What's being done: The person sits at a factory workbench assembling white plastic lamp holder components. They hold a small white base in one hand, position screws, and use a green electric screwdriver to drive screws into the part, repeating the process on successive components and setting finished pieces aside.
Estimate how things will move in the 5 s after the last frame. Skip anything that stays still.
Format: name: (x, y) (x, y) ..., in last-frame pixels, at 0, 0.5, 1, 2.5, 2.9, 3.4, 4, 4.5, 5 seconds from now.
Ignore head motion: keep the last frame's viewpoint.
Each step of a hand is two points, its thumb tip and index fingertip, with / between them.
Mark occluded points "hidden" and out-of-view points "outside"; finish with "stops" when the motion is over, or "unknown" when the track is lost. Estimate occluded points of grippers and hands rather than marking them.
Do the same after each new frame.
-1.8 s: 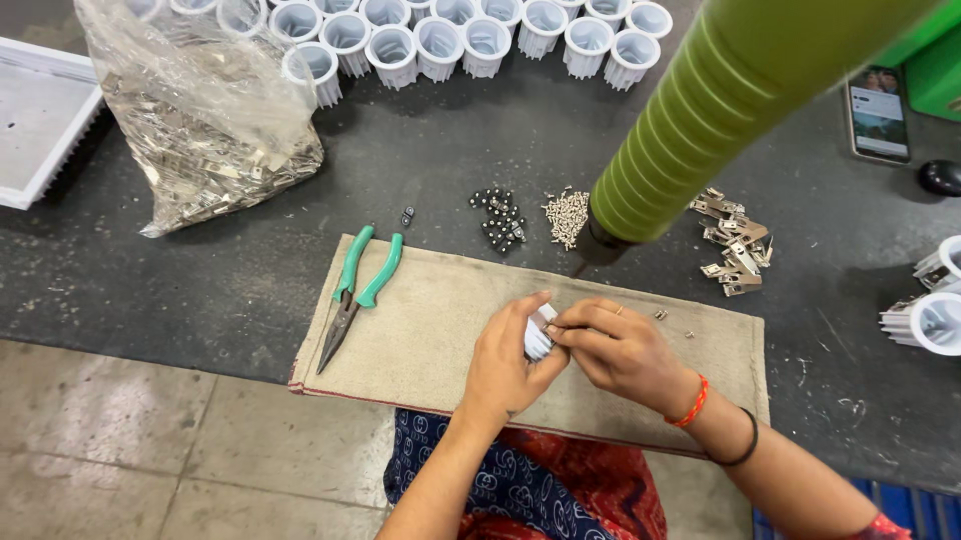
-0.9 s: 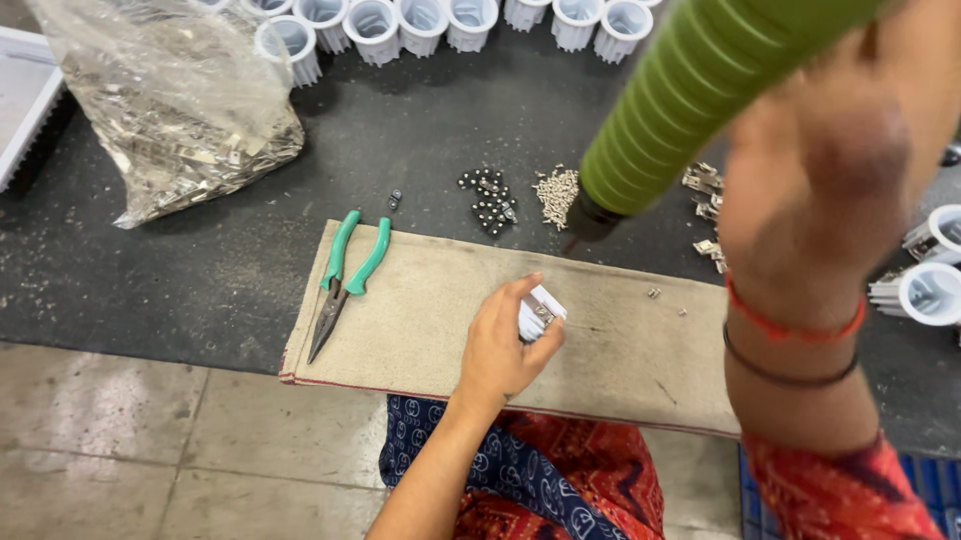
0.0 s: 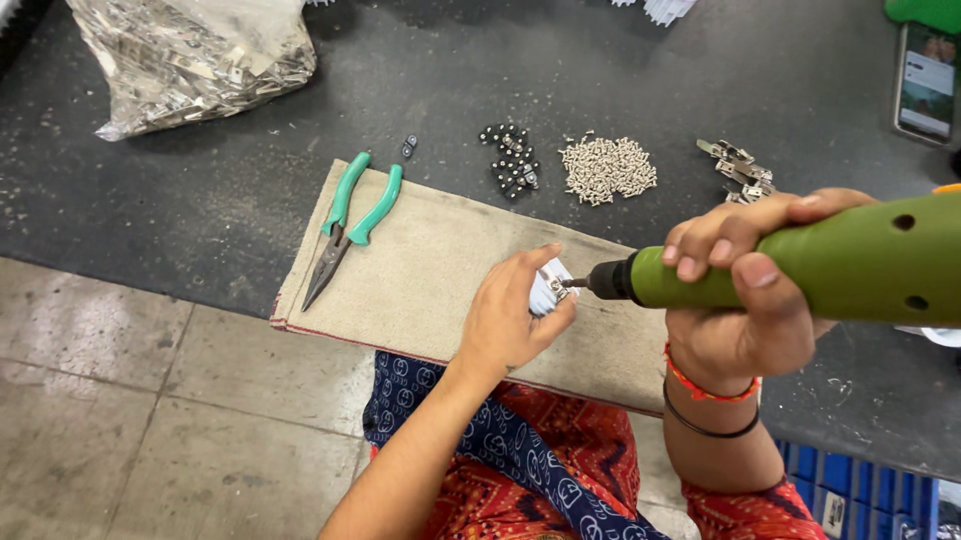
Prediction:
green electric screwdriver: (818, 262) (805, 265) (791, 264) outside outside outside (858, 222) (816, 252) (804, 251)
left hand: (571, 297)/(556, 247) (571, 298)/(556, 246) (574, 302)/(559, 246) (573, 304)/(540, 234) (568, 299)/(536, 233) (570, 299)/(537, 234) (573, 298)/(552, 239) stops
right hand: (759, 255)/(799, 212) (744, 261)/(780, 220) (709, 262)/(754, 224) (945, 235)/outside outside outside/(928, 122) outside/(801, 201) (951, 353)/(761, 224) (935, 350)/(755, 227)

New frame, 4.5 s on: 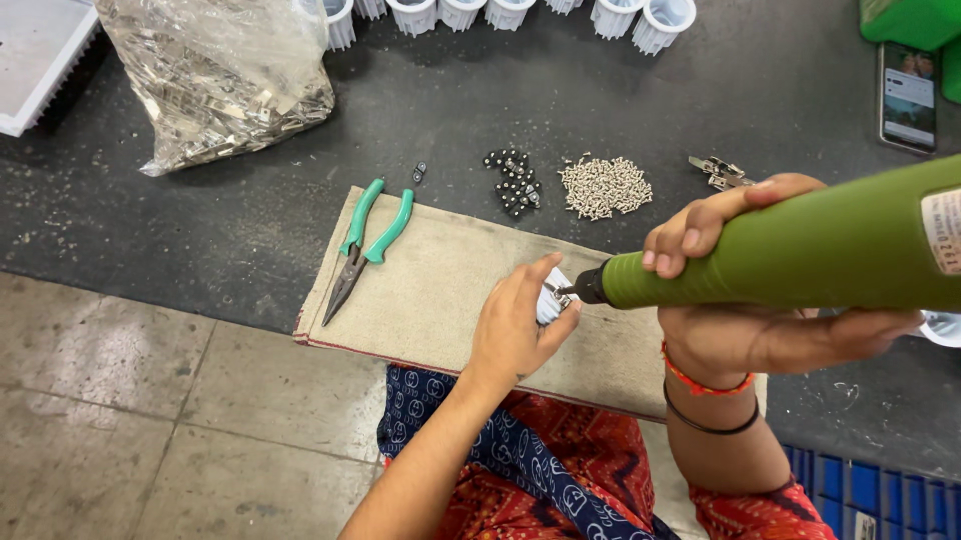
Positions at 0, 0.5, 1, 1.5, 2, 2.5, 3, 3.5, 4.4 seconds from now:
green electric screwdriver: (796, 251) (774, 251) (760, 244) (717, 235) (809, 205) (935, 101) outside stops
white lamp holder with metal clip: (553, 297) (554, 299) (556, 298) (557, 295) (552, 297) (543, 300) (547, 322) (542, 322) (525, 327)
left hand: (576, 305)/(556, 252) (576, 307)/(559, 252) (577, 308)/(558, 254) (579, 316)/(561, 260) (574, 308)/(553, 256) (576, 315)/(519, 234) (569, 332)/(549, 260) (557, 336)/(543, 265) (541, 345)/(519, 270)
right hand: (925, 337)/(745, 228) (911, 336)/(740, 231) (920, 318)/(754, 222) (930, 346)/(756, 243) (866, 268)/(707, 198) (646, 272)/(692, 241) (565, 327)/(576, 302) (557, 334)/(571, 321) (536, 358)/(550, 329)

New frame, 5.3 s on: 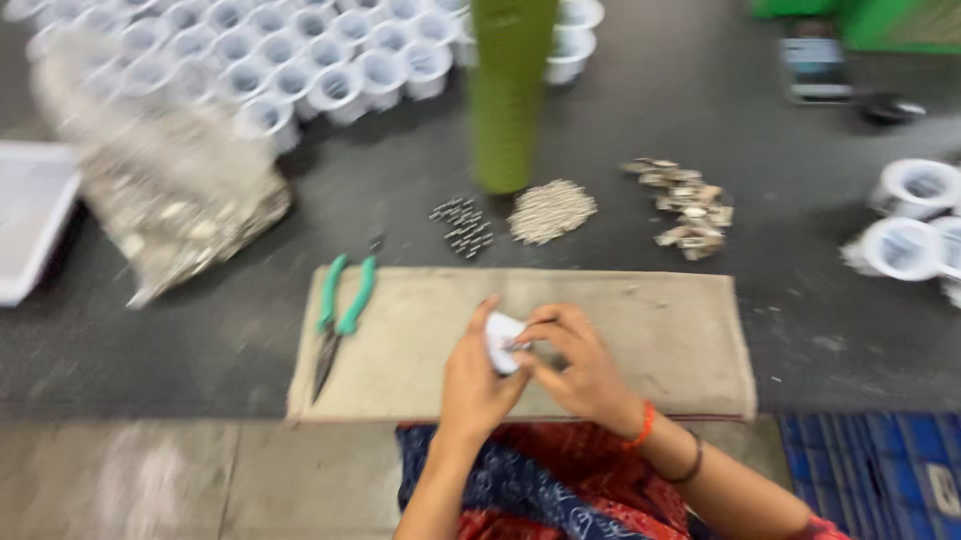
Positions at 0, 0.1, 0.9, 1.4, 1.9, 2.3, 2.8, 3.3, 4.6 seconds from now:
green electric screwdriver: (510, 75) (510, 75) (560, 32) (701, 60) (726, 158) (717, 211) (707, 231) (705, 228) (721, 247)
white lamp holder with metal clip: (506, 343) (504, 350) (513, 325) (514, 323) (519, 326) stops
left hand: (530, 360)/(492, 297) (532, 368)/(485, 304) (532, 329)/(498, 293) (537, 327)/(494, 288) (541, 328)/(500, 283) (543, 327)/(505, 286) (545, 325)/(508, 285) (546, 329)/(509, 286) (550, 333)/(514, 288)
right hand: (521, 360)/(524, 338) (523, 362)/(531, 335) (502, 132)/outside (703, 116)/(710, 41) (782, 207)/(703, 105) (810, 274)/(667, 189) (827, 281)/(674, 196) (795, 275)/(653, 205) (799, 251)/(659, 203)

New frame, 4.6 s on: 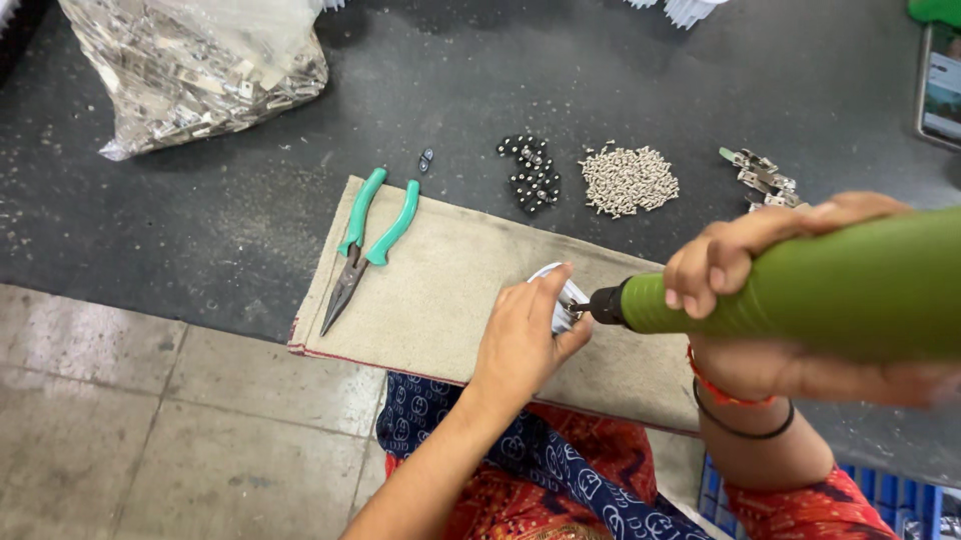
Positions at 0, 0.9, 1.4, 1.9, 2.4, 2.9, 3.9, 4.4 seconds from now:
green electric screwdriver: (811, 288) (838, 49) stops
white lamp holder with metal clip: (562, 300) (543, 303) (523, 303) (615, 356) outside outside hidden hidden
white plastic lamp holder: outside outside outside outside outside outside outside (592, 221)
left hand: (586, 320)/(566, 264) (556, 324)/(536, 252) (536, 324)/(522, 258) (583, 402)/(595, 328) (548, 359)/(549, 307) (566, 354)/(568, 314) outside (519, 209)/(527, 214)
right hand: outside/(812, 239) (551, 328)/(562, 308) (537, 328)/(546, 311) (600, 394)/(625, 320) outside outside (599, 330)/(608, 311) (613, 330)/(621, 315)

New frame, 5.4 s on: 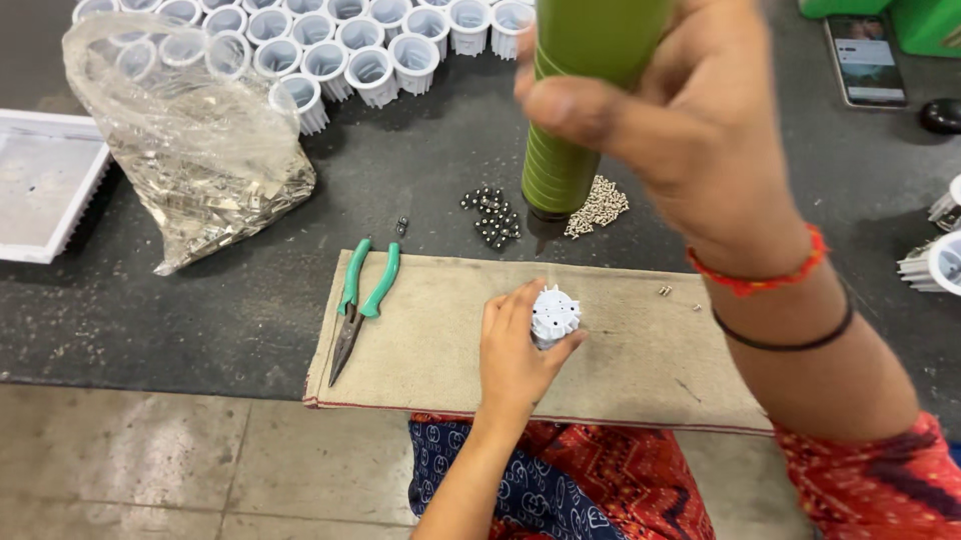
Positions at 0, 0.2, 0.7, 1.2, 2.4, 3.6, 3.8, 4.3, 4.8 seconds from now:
green electric screwdriver: (586, 75) (654, 86) (793, 176) (783, 213) (778, 219) (793, 216) (788, 216) (780, 222) (780, 226)
left hand: (584, 337)/(541, 279) (563, 305)/(521, 260) (484, 237)/(486, 222) (490, 239)/(484, 232) (488, 235)/(491, 219) (556, 319)/(553, 306) (553, 329)/(554, 311) stops
right hand: (552, 99)/(574, 52) (573, 138)/(572, 75) (647, 232)/(663, 175) (629, 236)/(645, 207) (626, 234)/(647, 206) (658, 236)/(678, 209) (650, 241)/(671, 209) (636, 240)/(656, 209) (626, 245)/(650, 209)

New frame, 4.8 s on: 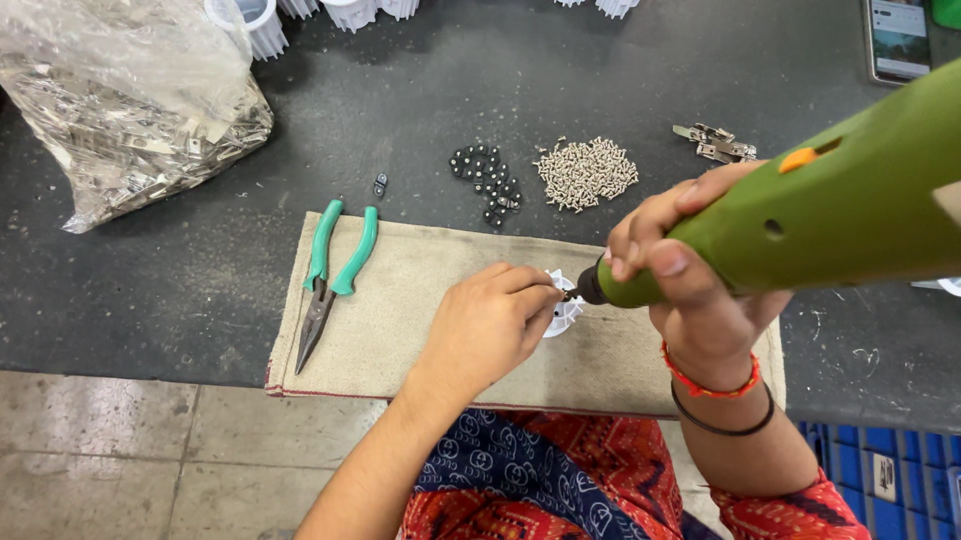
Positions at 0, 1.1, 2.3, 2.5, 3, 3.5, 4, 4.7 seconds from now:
green electric screwdriver: (796, 214) (784, 204) (758, 242) (750, 238) (739, 179) (874, 138) (879, 193) (809, 214)
white plastic lamp holder: (563, 305) (555, 304) (562, 305) (563, 304) (562, 304) (547, 315) (547, 324) (546, 313)
left hand: (549, 311)/(552, 300) (575, 330)/(548, 264) (578, 333)/(552, 263) (579, 333)/(552, 263) (575, 331)/(550, 263) (569, 347)/(549, 272) (579, 349)/(553, 287) (576, 337)/(547, 289)
right hand: (662, 247)/(692, 204) (678, 232)/(702, 194) (725, 246)/(743, 213) (719, 241)/(737, 208) (656, 222)/(672, 178) (780, 196)/(790, 138) (722, 246)/(750, 203) (644, 279)/(667, 232)

